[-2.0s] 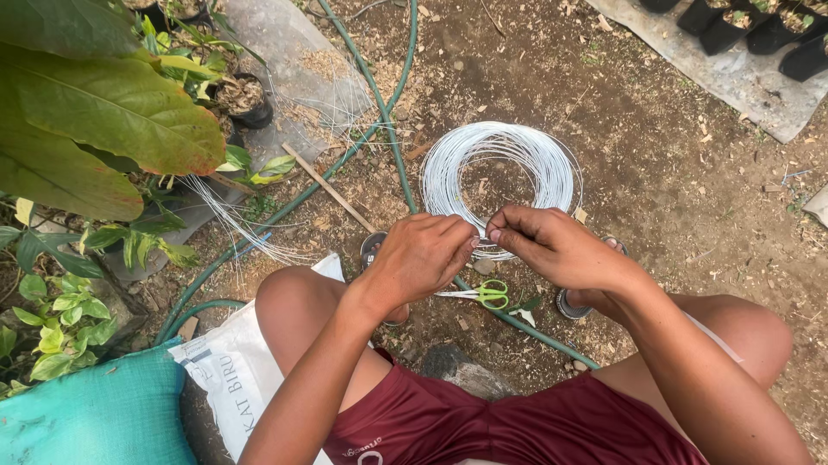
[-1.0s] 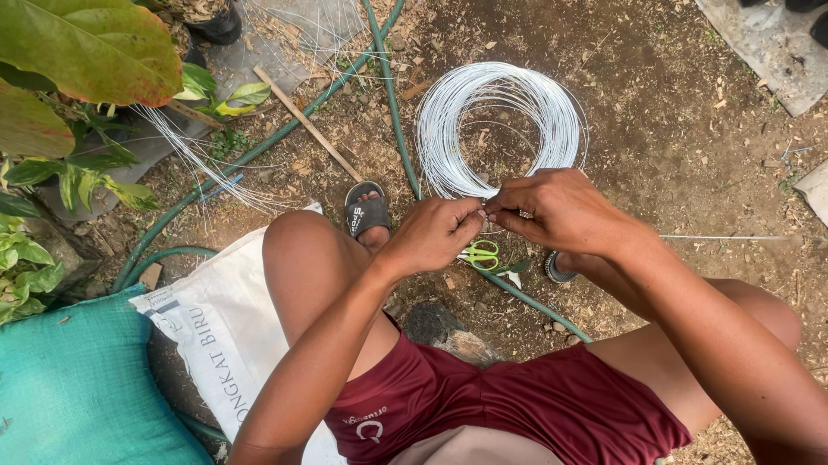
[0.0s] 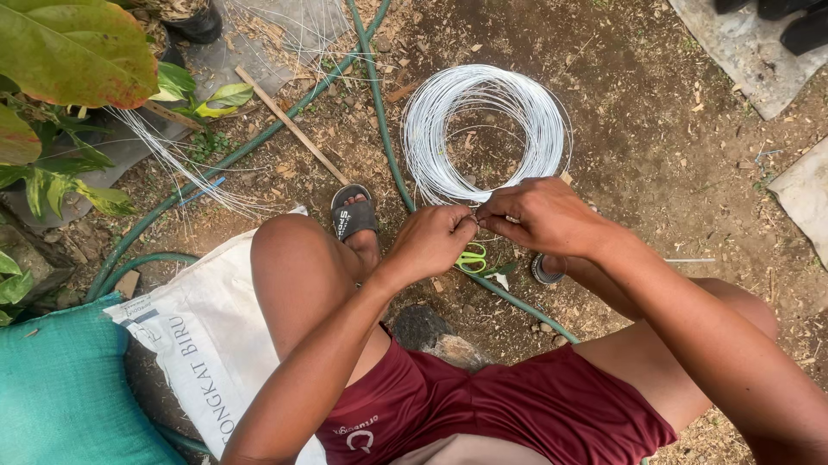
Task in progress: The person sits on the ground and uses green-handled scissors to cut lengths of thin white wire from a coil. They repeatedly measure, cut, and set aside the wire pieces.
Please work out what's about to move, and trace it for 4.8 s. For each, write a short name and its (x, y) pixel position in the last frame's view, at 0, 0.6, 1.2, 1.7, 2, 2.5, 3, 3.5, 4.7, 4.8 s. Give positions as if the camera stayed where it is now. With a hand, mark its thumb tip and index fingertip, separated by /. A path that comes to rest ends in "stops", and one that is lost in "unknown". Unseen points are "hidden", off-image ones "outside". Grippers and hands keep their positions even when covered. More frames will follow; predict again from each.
green-handled scissors: (464, 258) (464, 258) (464, 258) (464, 258) (464, 258) (464, 258) (451, 276) (428, 296) (548, 204) (542, 201)
bunch of white wire strands twisted together: (595, 245) (617, 232) (617, 224) (639, 227) (574, 114) (413, 181) (440, 171) (422, 166) (480, 238) (478, 238)
left hand: (469, 225)/(466, 237) (466, 213)/(466, 233) (468, 208)/(472, 228) (460, 211)/(474, 197) (444, 207)/(436, 203) (416, 181)/(409, 188) (433, 181)/(429, 182) (419, 162)/(414, 168) (441, 275)/(429, 250) (463, 274)/(450, 247)
right hand: (492, 224)/(488, 219) (491, 224)/(489, 215) (490, 215)/(486, 207) (489, 206)/(488, 214) (460, 194)/(462, 187) (479, 259)/(476, 251) (472, 295)/(467, 279) (428, 323)/(429, 324) (484, 226)/(489, 220) (479, 229)/(484, 222)

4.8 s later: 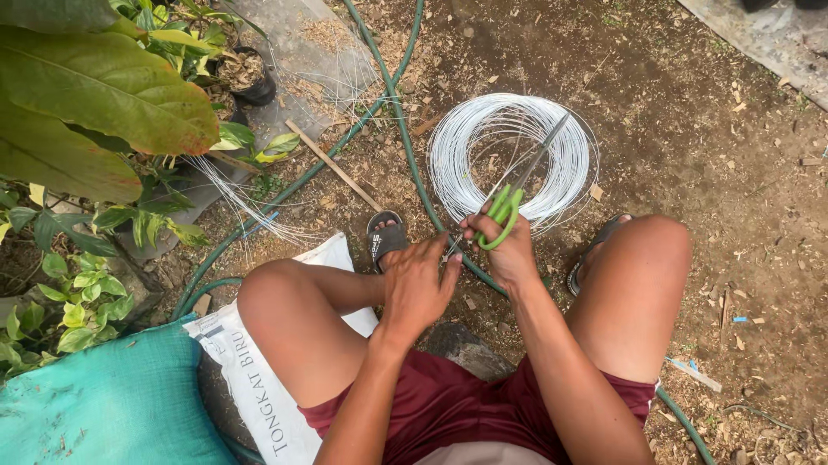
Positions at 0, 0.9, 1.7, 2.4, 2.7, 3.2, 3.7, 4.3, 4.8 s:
green-handled scissors: (520, 182) (595, 167) (698, 125) (706, 109) (634, 135) (619, 156) (641, 165) (624, 145) (566, 285)
bunch of white wire strands twisted together: (471, 225) (531, 226) (585, 181) (591, 160) (578, 170) (550, 193) (554, 206) (530, 205) (489, 187)
left hand: (455, 256)/(443, 233) (452, 341)/(456, 329) (472, 345)/(481, 346) (494, 268)/(507, 237) (482, 281)/(490, 257) (521, 226)/(531, 220) (527, 223)/(539, 229) (520, 221)/(524, 209) (481, 197)/(481, 186)
right hand: (475, 219)/(481, 212) (546, 195)/(548, 191) (580, 176)/(588, 170) (591, 156)/(596, 152) (553, 187)/(559, 185) (536, 209)/(538, 203) (546, 226)/(545, 221) (537, 211)/(538, 204) (564, 329)/(526, 318)

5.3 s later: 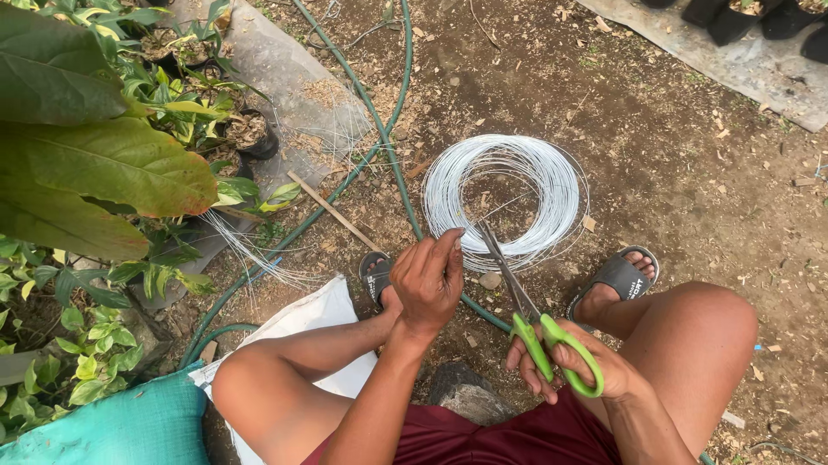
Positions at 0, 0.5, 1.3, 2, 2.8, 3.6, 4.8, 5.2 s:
green-handled scissors: (530, 313) (525, 310) (519, 289) (522, 308) (518, 293) (525, 296) (560, 228) (557, 226)
bunch of white wire strands twisted together: (461, 236) (461, 239) (393, 263) (365, 269) (329, 258) (336, 261) (488, 261) (495, 261)
left hand: (456, 241)/(457, 228) (461, 244)/(460, 232) (453, 250)/(457, 235) (455, 255)/(465, 237) (440, 264)/(465, 238) (442, 264)/(472, 239) (476, 275)/(484, 250) (486, 277)/(494, 253)
right hand: (565, 349)/(515, 360) (547, 339)/(515, 361) (521, 326)/(556, 326) (537, 343)/(514, 361) (507, 334)/(547, 326) (512, 338)/(547, 322) (503, 265)/(504, 245) (511, 267)/(513, 238)

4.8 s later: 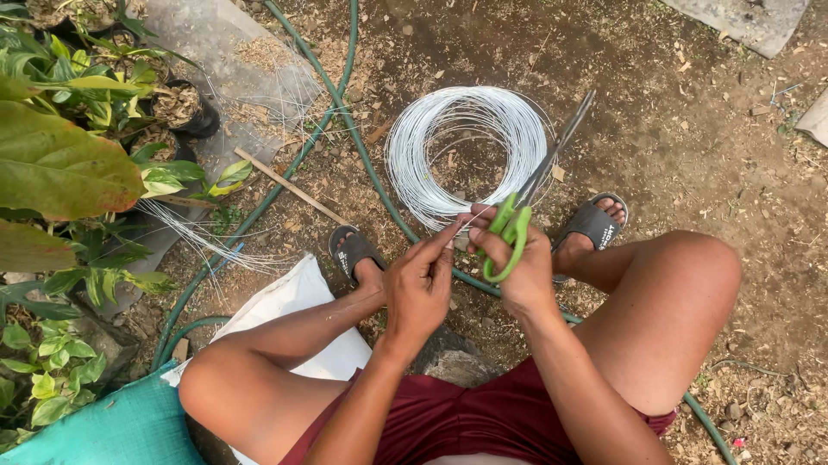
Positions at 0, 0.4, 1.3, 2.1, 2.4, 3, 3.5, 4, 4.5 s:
green-handled scissors: (533, 187) (530, 185) (513, 254) (514, 263) (513, 264) (515, 263) (518, 266) (519, 259) (553, 245)
bunch of white wire strands twisted together: (461, 230) (468, 230) (449, 218) (456, 232) (457, 232) (461, 228) (466, 236) (467, 234) (288, 153)
left hand: (448, 246)/(455, 219) (459, 248)/(466, 221) (440, 234)/(446, 212) (450, 241)/(464, 221) (450, 241)/(462, 223) (452, 236)/(466, 219) (457, 244)/(474, 227) (458, 245)/(472, 225) (297, 173)/(298, 139)
right hand: (476, 231)/(476, 210) (485, 234)/(485, 203) (504, 307)/(497, 274) (518, 328)/(512, 283) (513, 326)/(511, 287) (511, 311)/(524, 300) (516, 321)/(523, 293) (516, 307)/(528, 298) (516, 281)/(515, 271)

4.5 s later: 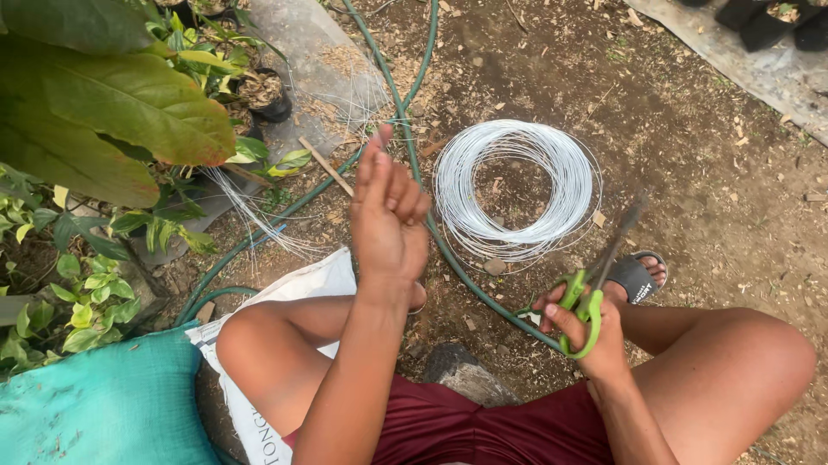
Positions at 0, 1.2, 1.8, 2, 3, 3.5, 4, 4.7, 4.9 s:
green-handled scissors: (595, 280) outside (772, 179) (688, 155) (653, 183) (690, 198) (616, 247) (528, 283) (528, 283)
bunch of white wire strands twisted together: (379, 142) (447, 235) (569, 255) (570, 200) (524, 194) (684, 127) (543, 65) (647, 99) (637, 94)
left hand: (382, 161)/(390, 132) (292, 185)/(287, 166) (527, 329)/(527, 294) (518, 270)/(509, 235) (468, 218)/(472, 212) (508, 238)/(505, 227) (481, 211)/(478, 207) (494, 225)/(492, 209) (492, 228)/(490, 210)
right hand: (551, 308)/(551, 298) (635, 256)/(667, 244) (618, 184)/(636, 179) (584, 195)/(594, 183) (539, 211)/(559, 209) (548, 212)/(575, 211) (565, 302)/(567, 238) (511, 351)/(506, 290) (515, 350)/(507, 296)

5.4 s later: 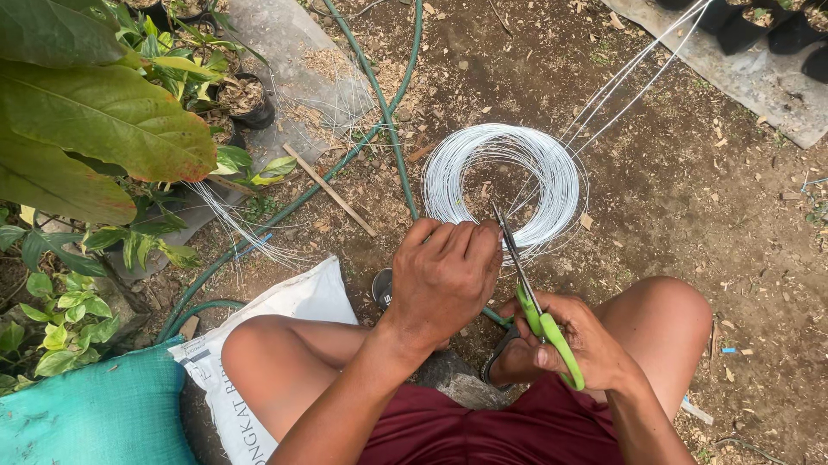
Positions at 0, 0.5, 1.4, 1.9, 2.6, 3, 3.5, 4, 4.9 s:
green-handled scissors: (529, 294) (534, 297) (543, 297) (545, 300) (549, 303) (552, 305) (557, 301) (565, 302) (574, 311)
bunch of white wire strands twisted together: (602, 110) (608, 109) (611, 104) (584, 107) (649, 126) (650, 129) (639, 129) (631, 122) (647, 144)
left hand: (494, 241)/(489, 233) (500, 241)/(491, 235) (508, 246)/(496, 243) (507, 250)/(492, 256) (499, 250)/(494, 237) (504, 256)/(496, 255) (516, 255)/(499, 270) (511, 255)/(520, 283) (511, 264)/(516, 287)
right hand: (536, 358)/(505, 319) (545, 365)/(510, 317) (552, 364)/(532, 330) (553, 366)/(539, 336) (567, 371)/(535, 338) (564, 373)/(544, 337) (554, 370)/(549, 323) (557, 369)/(555, 317) (600, 393)/(556, 335)

